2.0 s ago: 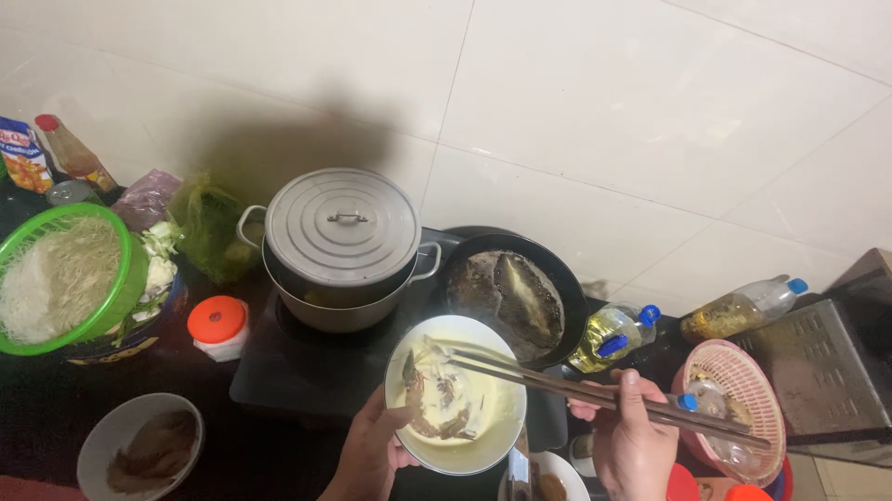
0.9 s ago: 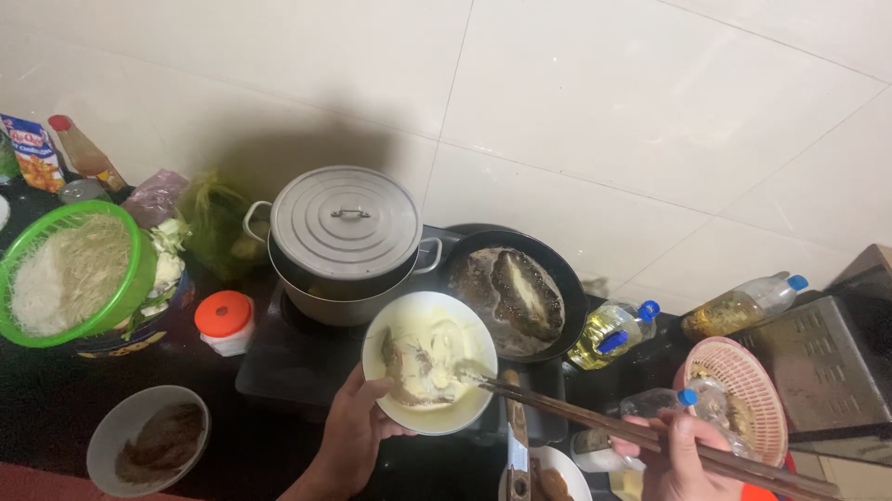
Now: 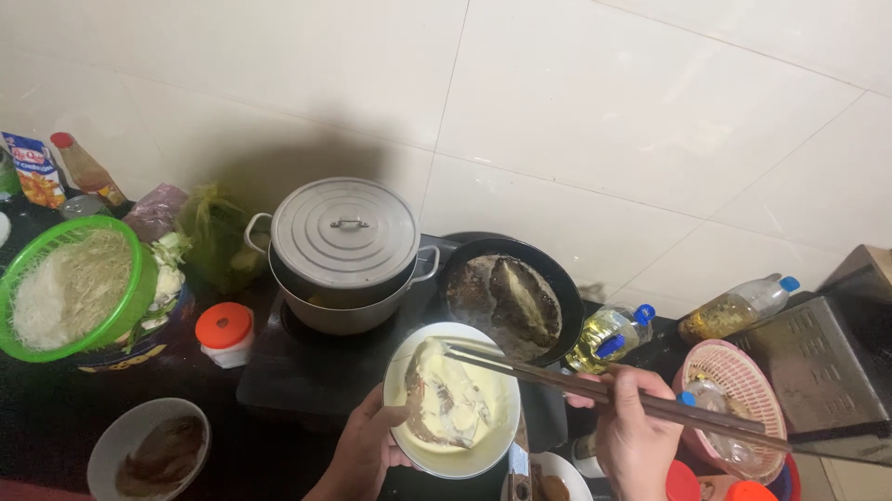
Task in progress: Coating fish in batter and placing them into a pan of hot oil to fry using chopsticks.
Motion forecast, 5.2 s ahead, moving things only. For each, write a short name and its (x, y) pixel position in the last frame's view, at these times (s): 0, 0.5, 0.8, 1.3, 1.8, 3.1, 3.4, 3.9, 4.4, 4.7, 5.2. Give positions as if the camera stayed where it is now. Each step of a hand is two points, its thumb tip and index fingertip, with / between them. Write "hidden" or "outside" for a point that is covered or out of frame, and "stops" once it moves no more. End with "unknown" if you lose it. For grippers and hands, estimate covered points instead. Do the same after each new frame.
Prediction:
white batter bowl: (452, 401) (452, 392) (455, 390) (441, 371) (446, 374) (459, 382) (463, 365) (456, 348) (460, 344) (463, 346) (466, 336)
pair of long wooden chopsticks: (613, 395) (632, 397) (640, 387) (679, 442) (717, 445) (690, 419) (730, 399) (759, 373) (755, 369) (761, 373) (769, 369)
pale battered shrimp: (449, 376) (459, 347) (468, 327) (468, 353) (506, 361) (482, 336) (503, 307) (523, 279) (526, 279) (529, 280) (540, 276)
pale battered shrimp: (443, 402) (447, 391) (451, 390) (441, 374) (444, 377) (456, 383) (463, 369) (457, 353) (462, 349) (463, 350) (472, 346)
brownish shrimp with long antennae: (417, 411) (418, 404) (423, 402) (410, 385) (415, 388) (429, 394) (437, 381) (431, 367) (435, 364) (438, 365) (441, 358)
left hand: (407, 412)/(422, 381) (406, 406)/(423, 376) (411, 405)/(427, 375) (400, 385)/(416, 360) (403, 387)/(421, 360) (414, 388)/(431, 372) (420, 370)/(434, 360) (412, 356)/(428, 346) (417, 353)/(431, 340) (419, 354)/(434, 344) (423, 348)/(437, 335)
right hand: (625, 375)/(614, 373) (677, 383)/(656, 377) (695, 378)/(672, 376) (712, 425)/(702, 427) (802, 439)/(780, 438) (747, 414)/(735, 417) (804, 399)/(783, 395) (852, 376)/(806, 363) (854, 374)/(805, 363) (860, 377)/(808, 365) (862, 372)/(816, 362)

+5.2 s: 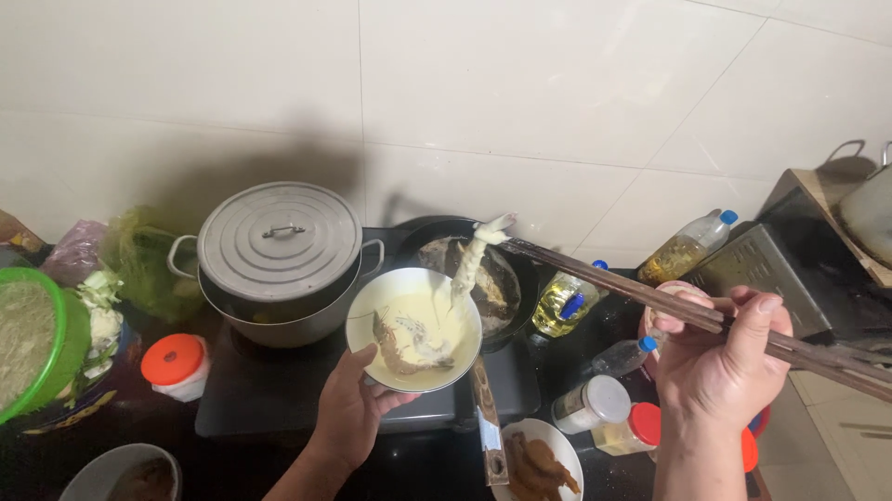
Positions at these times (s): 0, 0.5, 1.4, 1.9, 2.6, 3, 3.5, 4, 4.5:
white batter bowl: (414, 330) (407, 324) (373, 389) (381, 366) (390, 377) (382, 365) (395, 376) stops
pair of long wooden chopsticks: (693, 313) (684, 320) (547, 251) (581, 317) (580, 387) (561, 388) (565, 381) (567, 390) (617, 384)
pale battered shrimp: (472, 257) (512, 262) (453, 270) (433, 279) stops
pale battered shrimp: (421, 338) (410, 329) (382, 389) (385, 369) (396, 381) (383, 365) (396, 372) (396, 368) (404, 338)
brownish shrimp with long antennae: (392, 356) (391, 348) (356, 413) (359, 388) (366, 400) (359, 390) (370, 400) (373, 398) (378, 401)
left hand: (369, 350)/(386, 334) (371, 346)/(381, 330) (328, 411)/(327, 408) (344, 393)/(350, 369) (349, 402)/(359, 367) (351, 399)/(349, 358) (358, 408)/(361, 365) stops
right hand: (770, 302)/(734, 298) (713, 298)/(705, 307) (531, 228)/(526, 233) (579, 290)/(558, 309) (561, 362)/(546, 361) (536, 357)/(537, 363) (548, 355)/(543, 356) (544, 363)/(547, 369) (651, 366)/(648, 374)

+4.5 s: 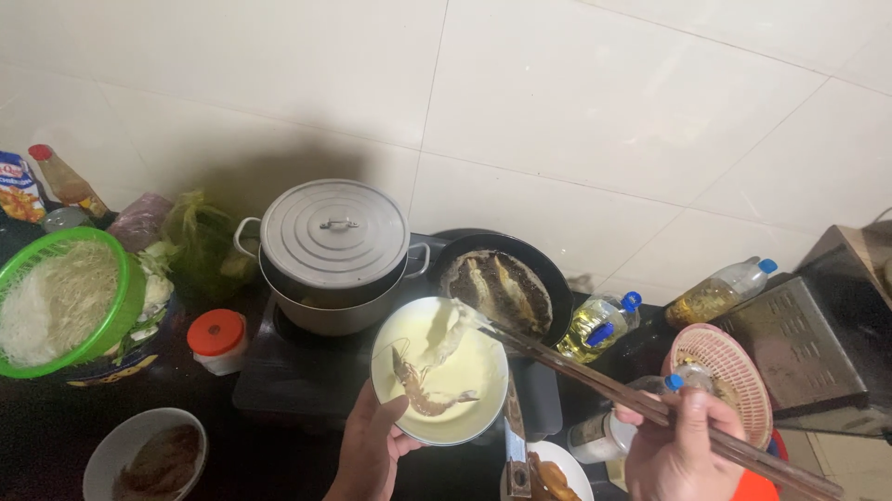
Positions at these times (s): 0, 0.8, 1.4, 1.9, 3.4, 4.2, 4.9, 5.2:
white batter bowl: (439, 372) (441, 369) (442, 371) (452, 388) (423, 355) (443, 397) (456, 377) (452, 371)
pair of long wooden chopsticks: (658, 409) (611, 420) (633, 426) (616, 397) (655, 431) (623, 405) (680, 380) (690, 378)
pale battered shrimp: (449, 338) (418, 344) (434, 361) (451, 372) (430, 357) (441, 404) (488, 325) (496, 320)
brownish shrimp with long antennae: (417, 395) (422, 395) (420, 395) (426, 410) (400, 378) (407, 404) (427, 388) (424, 383)
left hand: (405, 401)/(405, 359) (406, 389)/(412, 359) (404, 395)/(411, 359) (412, 408)/(422, 374) (380, 371)/(394, 346) (396, 366)/(417, 393) (410, 362)/(432, 383) (405, 357)/(428, 367)
right hand: (696, 395)/(691, 403) (613, 399)/(607, 387) (636, 415)/(625, 405) (628, 372)/(623, 369) (647, 414)/(640, 401) (617, 384)/(610, 377) (733, 368)/(727, 373) (760, 369)/(745, 366)

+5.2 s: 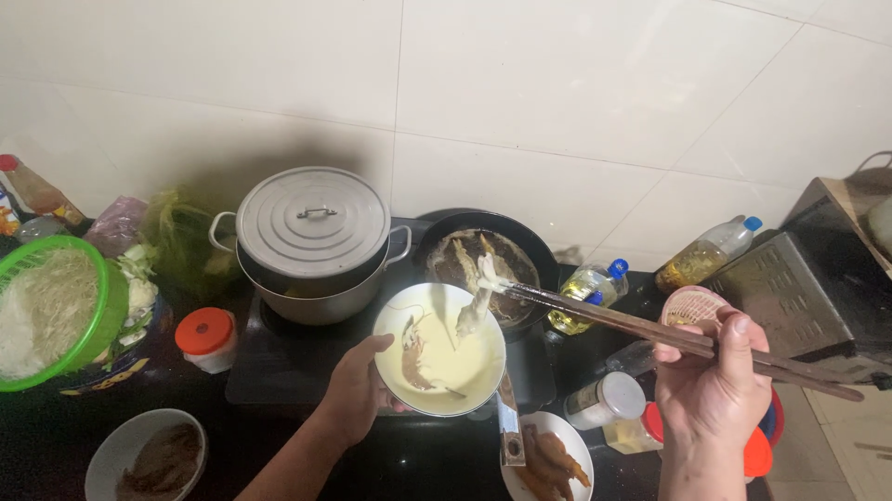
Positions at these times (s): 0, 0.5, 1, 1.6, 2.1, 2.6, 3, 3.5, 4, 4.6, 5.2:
white batter bowl: (439, 349) (438, 345) (440, 331) (425, 307) (448, 296) (415, 299) (382, 324) (366, 351) (361, 360) (376, 370) (377, 372)
pair of long wooden chopsticks: (672, 337) (685, 325) (702, 314) (683, 299) (679, 285) (672, 284) (646, 324) (586, 287) (550, 252) (532, 234) (545, 280)
pale battered shrimp: (479, 295) (491, 277) (498, 258) (495, 240) (500, 237) (504, 232) (493, 272) (457, 277) (447, 270) stops
brownish shrimp with long antennae: (413, 363) (413, 361) (417, 350) (413, 329) (435, 318) (406, 322) (376, 350) (359, 375) (352, 382) (366, 392) (365, 393)
left hand: (391, 339)/(415, 347) (391, 335)/(415, 341) (392, 329)/(412, 327) (387, 321)/(397, 306) (412, 313)/(420, 299) (381, 320)/(388, 300) (344, 348)/(349, 322) (326, 378)/(329, 355) (318, 381)/(316, 373) (334, 392)/(332, 374) (335, 393)/(333, 373)
right hand: (738, 322)/(724, 320) (760, 316)/(738, 307) (776, 302)/(749, 297) (742, 282)/(716, 280) (731, 266)/(715, 271) (727, 269)/(710, 275) (665, 303)/(656, 305) (589, 264)/(591, 272) (543, 228)/(541, 238) (515, 216)/(515, 218) (522, 259)/(520, 265)

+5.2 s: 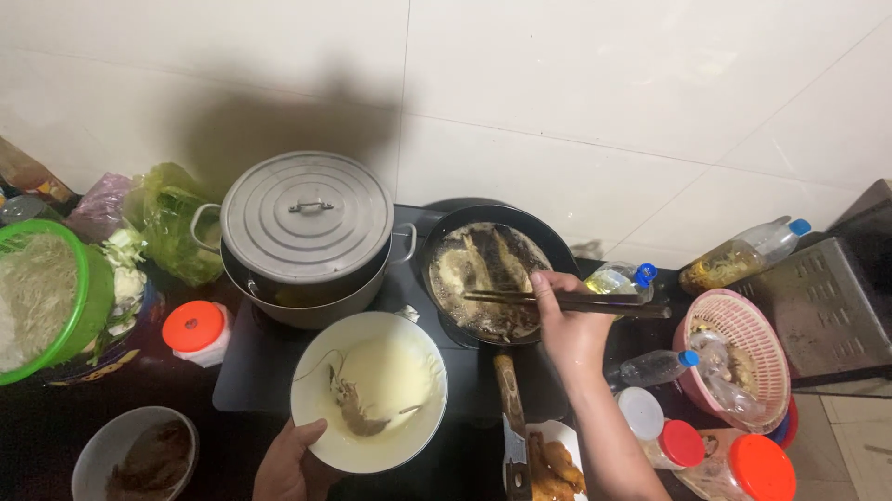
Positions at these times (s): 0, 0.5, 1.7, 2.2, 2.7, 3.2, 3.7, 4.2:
white batter bowl: (369, 392) (371, 390) (398, 373) (410, 378) (398, 368) (416, 381) (418, 380) (399, 361)
pair of long wooden chopsticks: (564, 301) (538, 255) (627, 383) (594, 412) (592, 401) (603, 398) (612, 402) (664, 476)
brownish shrimp with long antennae: (355, 416) (356, 414) (376, 396) (387, 376) (389, 372) (397, 358) (414, 336) (396, 356)
left hand: (321, 419)/(322, 390) (323, 416)/(322, 388) (350, 399)/(365, 364) (358, 402)/(379, 369) (359, 404)/(372, 361) (370, 412)/(390, 368) (370, 410)/(389, 379) (359, 397)/(371, 356)
right hand: (539, 275)/(536, 280) (508, 235)/(507, 241) (596, 371)/(581, 364) (543, 398)/(544, 383) (580, 370)/(570, 370) (624, 370)/(619, 372) (649, 388)/(641, 388) (635, 430)/(629, 414)

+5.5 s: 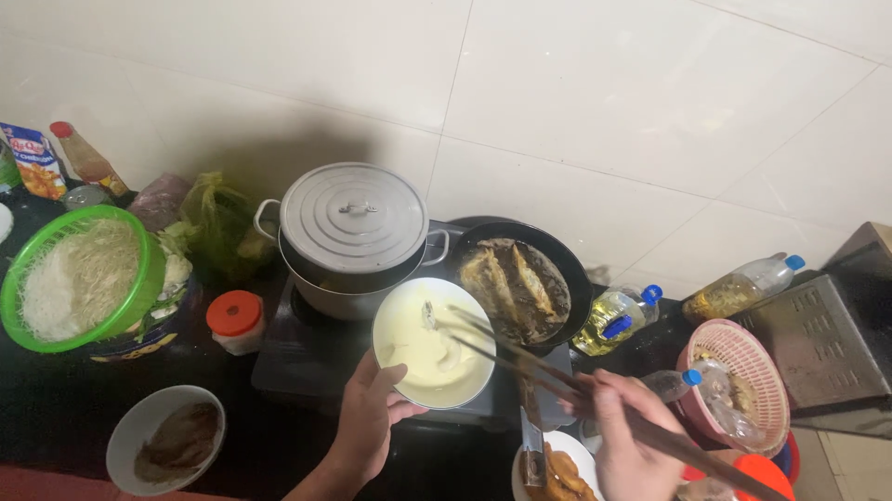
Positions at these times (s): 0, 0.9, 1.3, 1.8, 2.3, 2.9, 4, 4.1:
white batter bowl: (433, 342) (439, 355) (449, 363) (451, 358) (453, 363) (458, 355) (463, 350) (466, 354)
pair of long wooden chopsticks: (613, 409) (673, 424) (616, 396) (614, 383) (604, 401) (619, 379) (583, 393) (574, 386)
brownish shrimp with long antennae: (439, 338) (445, 354) (444, 357) (447, 338) (443, 349) (465, 323) (436, 331) (437, 335)
left hand: (401, 370)/(408, 337) (400, 366)/(412, 337) (411, 369)/(423, 347) (408, 368)/(424, 354) (415, 373)/(427, 349) (414, 365)/(432, 346) (432, 382)/(426, 333) (434, 382)/(430, 337)
right hand: (600, 386)/(596, 377) (622, 429)/(612, 396) (582, 382)/(578, 372) (640, 360)/(630, 357) (584, 375)/(578, 372) (657, 363)/(646, 362) (601, 373)/(589, 371) (601, 367)/(588, 371)

